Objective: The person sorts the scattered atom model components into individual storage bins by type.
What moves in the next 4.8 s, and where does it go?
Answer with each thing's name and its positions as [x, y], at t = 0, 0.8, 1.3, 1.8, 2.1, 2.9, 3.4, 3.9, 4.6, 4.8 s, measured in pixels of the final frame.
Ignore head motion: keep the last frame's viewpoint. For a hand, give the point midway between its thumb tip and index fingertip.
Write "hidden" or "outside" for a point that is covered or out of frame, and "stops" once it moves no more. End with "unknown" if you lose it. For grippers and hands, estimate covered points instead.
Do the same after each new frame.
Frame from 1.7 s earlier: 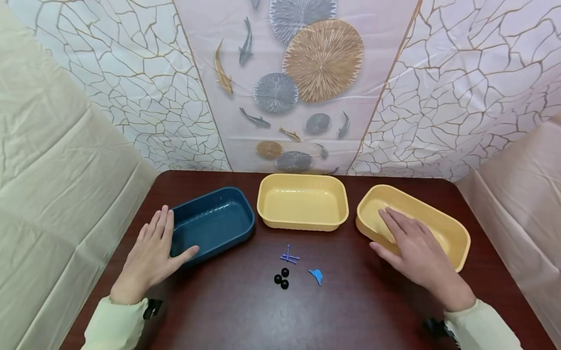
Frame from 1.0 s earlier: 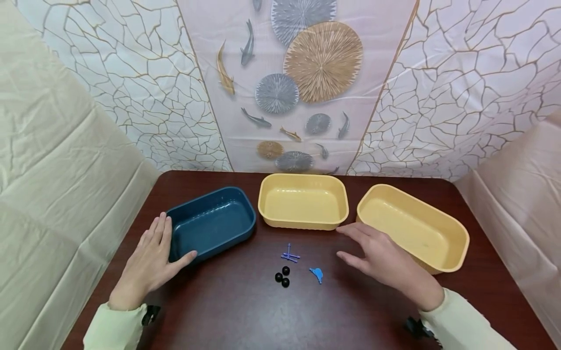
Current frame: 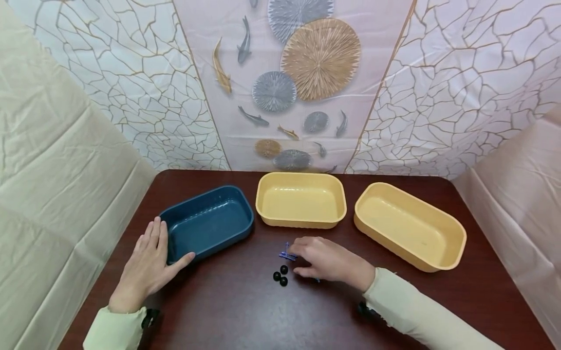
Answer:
black atom ball: [284, 269] [283, 269] [283, 269] [283, 264] [282, 255] [265, 232] [252, 220] [241, 213] [231, 212] [230, 213]
right hand: [297, 262] [290, 269] [289, 270] [288, 265] [287, 256] [271, 234] [258, 222] [246, 216] [236, 214] [235, 215]

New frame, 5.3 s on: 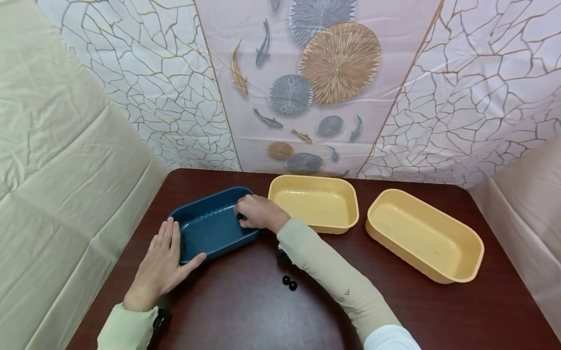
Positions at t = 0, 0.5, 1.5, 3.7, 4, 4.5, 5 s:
black atom ball: [240, 217] [241, 220] [244, 228] stops
black atom ball: [293, 286] [293, 286] [293, 286] [293, 285] [293, 285] [293, 282] [290, 274]
right hand: [244, 218] [244, 215] [277, 216] [299, 286] [299, 286] [300, 281] [297, 274]

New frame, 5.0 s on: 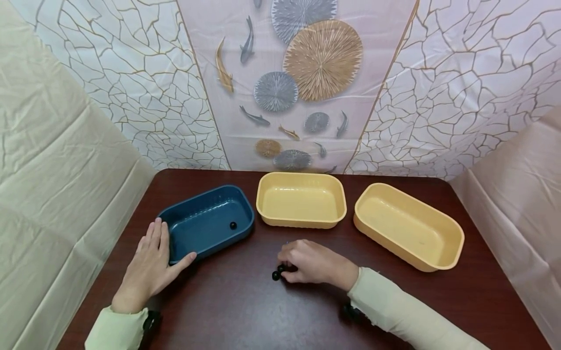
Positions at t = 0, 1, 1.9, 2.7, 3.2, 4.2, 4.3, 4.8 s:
black atom ball: [280, 269] [262, 245] [242, 224] [230, 215] [224, 216] [228, 218] stops
right hand: [287, 269] [268, 247] [248, 226] [235, 216] [229, 216] [234, 208] [237, 207] [254, 213]

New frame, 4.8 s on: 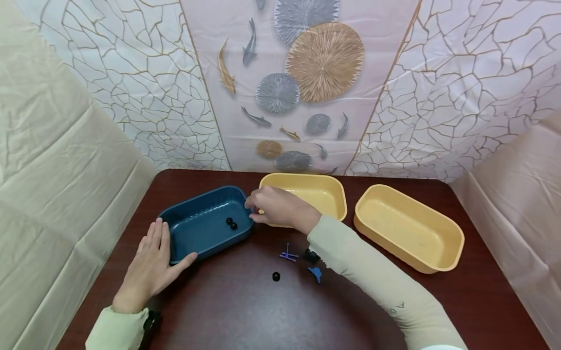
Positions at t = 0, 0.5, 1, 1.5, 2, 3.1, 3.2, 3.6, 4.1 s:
black atom ball: [276, 276] [276, 276] [276, 276] [276, 276] [276, 276] [276, 274] [276, 272] [273, 268] [264, 257]
right hand: [255, 214] [267, 233] [277, 254] [287, 270] [282, 277] [282, 274] [281, 273] [278, 268] [268, 258]

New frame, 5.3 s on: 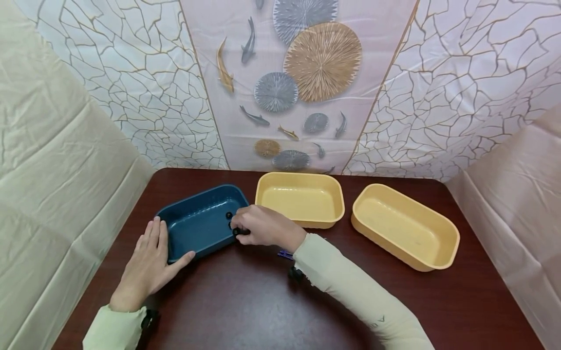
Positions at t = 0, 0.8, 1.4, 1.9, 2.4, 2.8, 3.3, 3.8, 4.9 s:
black atom ball: [237, 231] [226, 219] [221, 219] [221, 219] [222, 217] [219, 221] stops
right hand: [241, 233] [231, 221] [226, 220] [226, 219] [227, 216] [231, 213] [248, 216] [265, 224] [300, 243]

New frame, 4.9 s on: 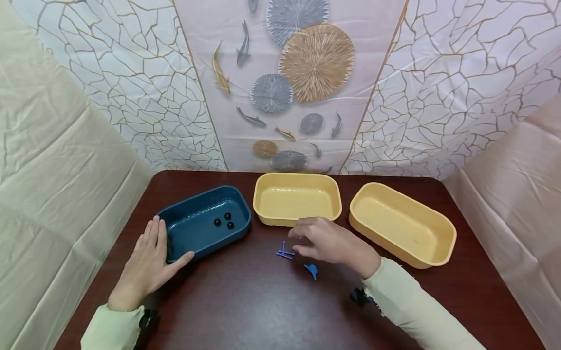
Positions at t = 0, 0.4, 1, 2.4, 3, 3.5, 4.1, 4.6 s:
purple bond stick: [287, 253] [287, 253] [287, 253] [287, 252] [288, 252] [293, 252] [307, 248] [312, 240]
purple bond stick: [284, 256] [284, 256] [284, 256] [284, 260] [279, 275] stops
purple bond stick: [284, 248] [284, 248] [284, 248] [284, 248] [284, 248] [289, 249] [303, 246] [301, 251]
left hand: [185, 236] [197, 229] [240, 215] [273, 205] stops
right hand: [297, 242] [303, 249] [302, 254] [297, 254] [298, 253] [306, 253] [320, 246] [325, 237]

